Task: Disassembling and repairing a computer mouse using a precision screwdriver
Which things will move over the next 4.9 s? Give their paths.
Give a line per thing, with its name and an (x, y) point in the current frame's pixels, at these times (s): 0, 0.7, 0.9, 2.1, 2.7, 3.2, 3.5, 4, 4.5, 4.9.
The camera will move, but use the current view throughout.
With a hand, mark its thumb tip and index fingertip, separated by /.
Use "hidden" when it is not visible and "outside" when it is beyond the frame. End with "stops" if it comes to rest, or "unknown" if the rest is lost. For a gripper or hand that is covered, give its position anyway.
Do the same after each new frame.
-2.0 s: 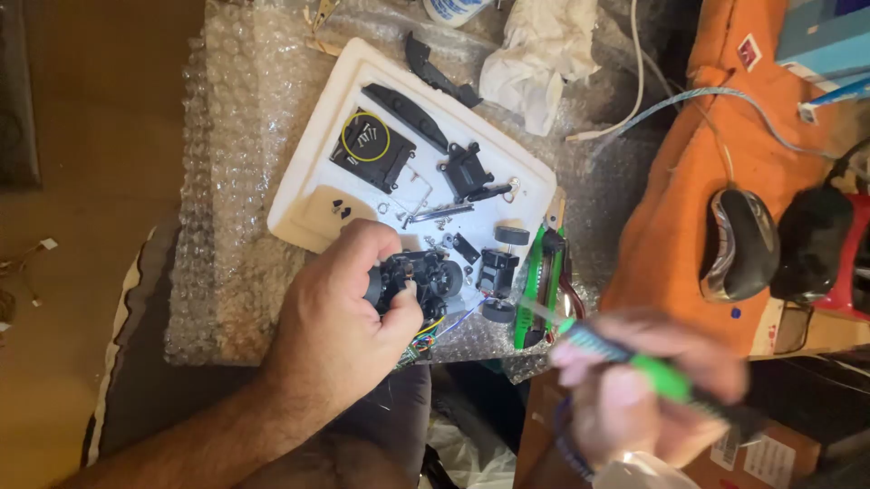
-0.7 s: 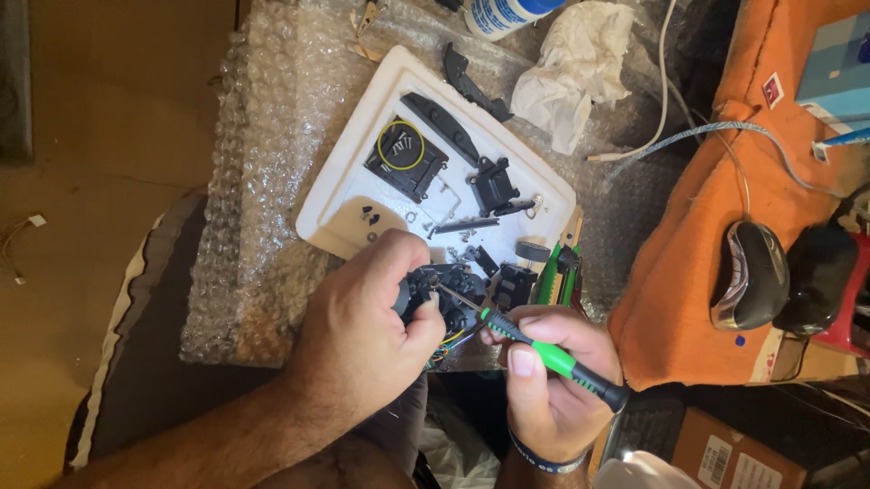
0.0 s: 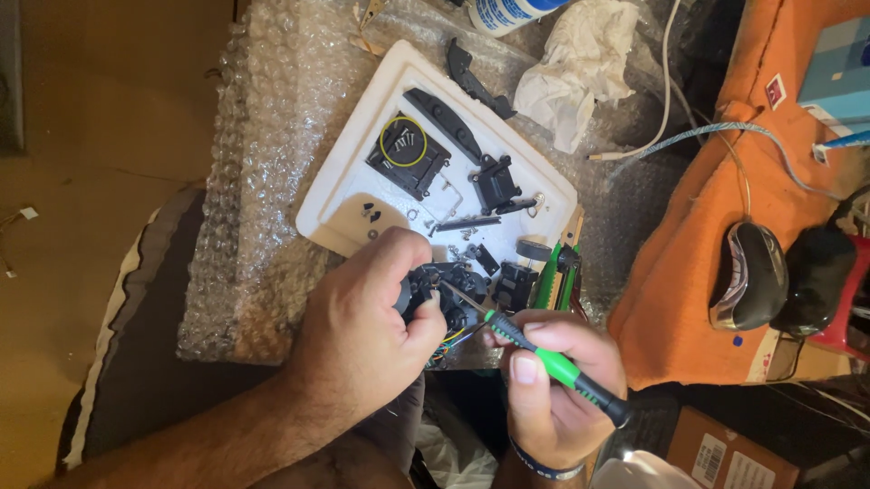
green and black precision screwdriver: (544, 356) (543, 360) (539, 362) (542, 358) (547, 333) (546, 334) (543, 340) (554, 323) (547, 303) (553, 316)
left hand: (418, 303)/(426, 265) (418, 304)/(430, 261) (416, 305)/(430, 262) (419, 305)/(432, 263) (415, 306)/(431, 264) (417, 306)/(432, 265) (419, 308)/(430, 270) (413, 309)/(430, 269) (411, 311)/(431, 274) (415, 312)/(432, 284)
right hand: (523, 355)/(533, 331) (524, 361)/(535, 333) (518, 361)/(528, 338) (522, 361)/(534, 333) (539, 345)/(542, 317) (534, 347)/(538, 318) (530, 350)/(536, 323) (545, 335)/(542, 312) (546, 312)/(533, 291) (551, 327)/(545, 307)

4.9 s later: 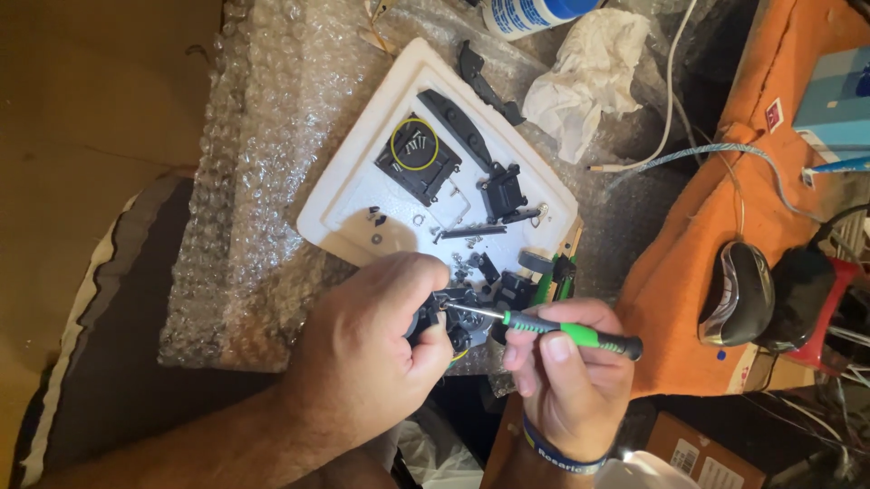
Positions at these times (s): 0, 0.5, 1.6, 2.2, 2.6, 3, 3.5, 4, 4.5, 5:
green and black precision screwdriver: (557, 329) (557, 331) (608, 277) (557, 237) (551, 260) (551, 273) (565, 270) (549, 275) (549, 282) (548, 285)
right hand: (556, 340)/(548, 318) (559, 344)/(548, 321) (578, 291)/(567, 260) (531, 253)/(516, 254) (528, 280)/(517, 262) (530, 290)/(521, 268) (538, 289)/(537, 267) (524, 294)/(518, 273) (524, 306)/(515, 282) (519, 312)/(515, 286)

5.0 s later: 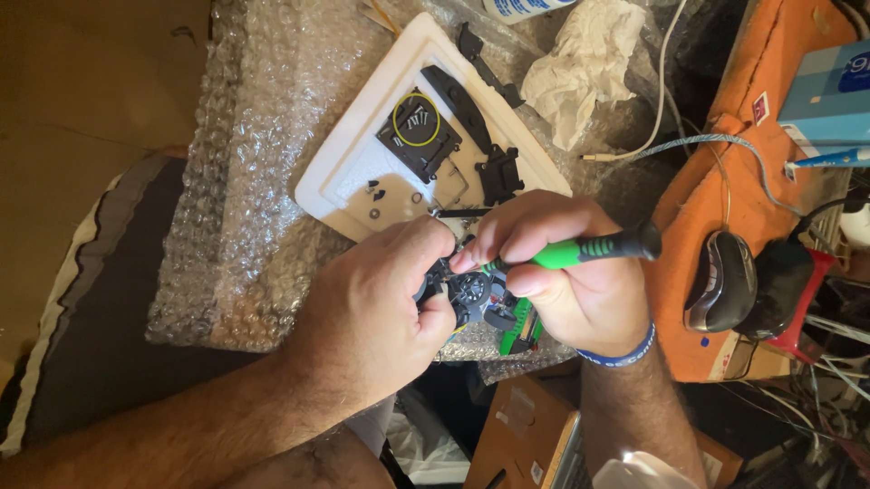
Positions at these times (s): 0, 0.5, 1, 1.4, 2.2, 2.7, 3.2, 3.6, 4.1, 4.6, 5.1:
green and black precision screwdriver: (546, 257) (539, 276) (540, 304) (544, 298) (537, 299) (541, 304) (535, 304) (578, 327) (577, 403) (551, 388) (524, 378)
left hand: (415, 296)/(430, 272) (416, 295)/(431, 270) (414, 298)/(428, 271) (416, 299)/(432, 266) (424, 298)/(430, 268) (426, 296)/(440, 262) (426, 296)/(434, 260) (429, 294)/(445, 255) stops
right hand: (517, 283)/(513, 259) (493, 302)/(504, 279) (499, 328)/(497, 302) (502, 318)/(503, 292) (502, 327)/(499, 289) (515, 326)/(501, 297) (509, 323)/(501, 295) (529, 340)/(543, 302) (564, 398)/(573, 378) (521, 366)/(547, 370) (491, 353)/(525, 364)

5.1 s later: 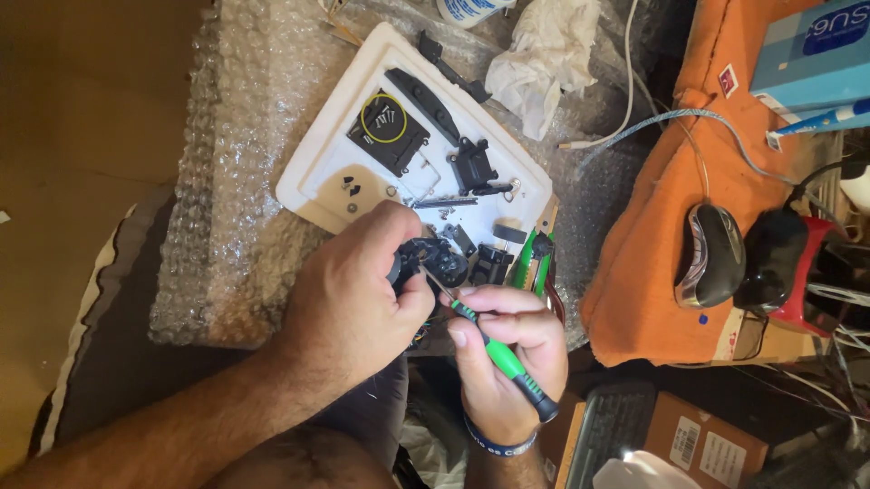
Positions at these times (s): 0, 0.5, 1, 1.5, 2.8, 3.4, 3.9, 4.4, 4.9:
green and black precision screwdriver: (493, 346) (468, 358) (474, 358) (491, 361) (485, 348) (450, 359) (451, 355) (465, 357) (461, 354)
right hand: (460, 325)/(493, 333) (434, 334)/(463, 336) (438, 337)/(471, 338) (457, 347)/(492, 343) (451, 342)/(486, 327) (420, 353)/(440, 323) (420, 356)/(444, 316) (434, 355)/(452, 322) (428, 350)/(447, 317)

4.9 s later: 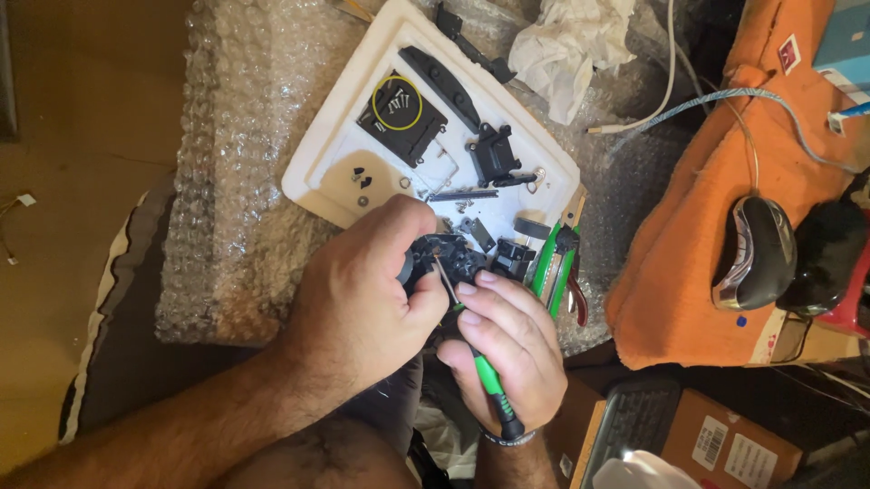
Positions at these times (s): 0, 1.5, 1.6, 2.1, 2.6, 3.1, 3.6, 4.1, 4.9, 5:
green and black precision screwdriver: (480, 360) (512, 352) (512, 354) (522, 343) (545, 333) (590, 370) (514, 351) (503, 349) (500, 334) (499, 335)
left hand: (413, 277)/(432, 235) (410, 284)/(427, 236) (411, 285)/(427, 236) (411, 283)/(425, 238) (410, 283)/(423, 241) (414, 287)/(423, 243) (407, 285)/(417, 248) stops
right hand: (444, 355)/(465, 320) (480, 339)/(495, 319) (479, 341)/(494, 321) (485, 328)/(487, 320) (508, 309)/(518, 302) (557, 347)/(532, 307) (477, 327)/(459, 266) (471, 327)/(447, 266) (470, 303)/(441, 268) (473, 300)/(440, 269)

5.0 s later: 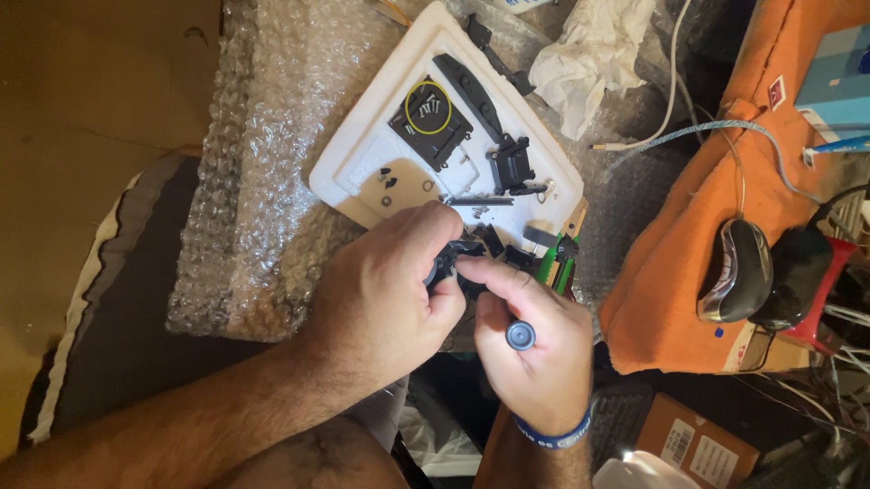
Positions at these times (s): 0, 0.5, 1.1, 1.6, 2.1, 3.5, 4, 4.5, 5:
green and black precision screwdriver: (519, 333) (522, 333) (526, 322) (515, 321) (527, 311) (508, 369) (488, 361) stops
left hand: (427, 282)/(444, 249) (427, 282)/(444, 247) (427, 279)/(446, 242) (426, 279)/(448, 239) (434, 279)/(452, 234) (434, 280)/(454, 233) (434, 278)/(455, 235) (441, 276)/(461, 236) (444, 273)/(466, 239)
right hand: (493, 298)/(465, 267) (494, 296)/(463, 270) (497, 281)/(465, 261) (504, 290)/(466, 263) (497, 302)/(467, 261) (486, 389)/(502, 347) (466, 388)/(482, 351) (462, 379)/(480, 336) (464, 368)/(479, 333)

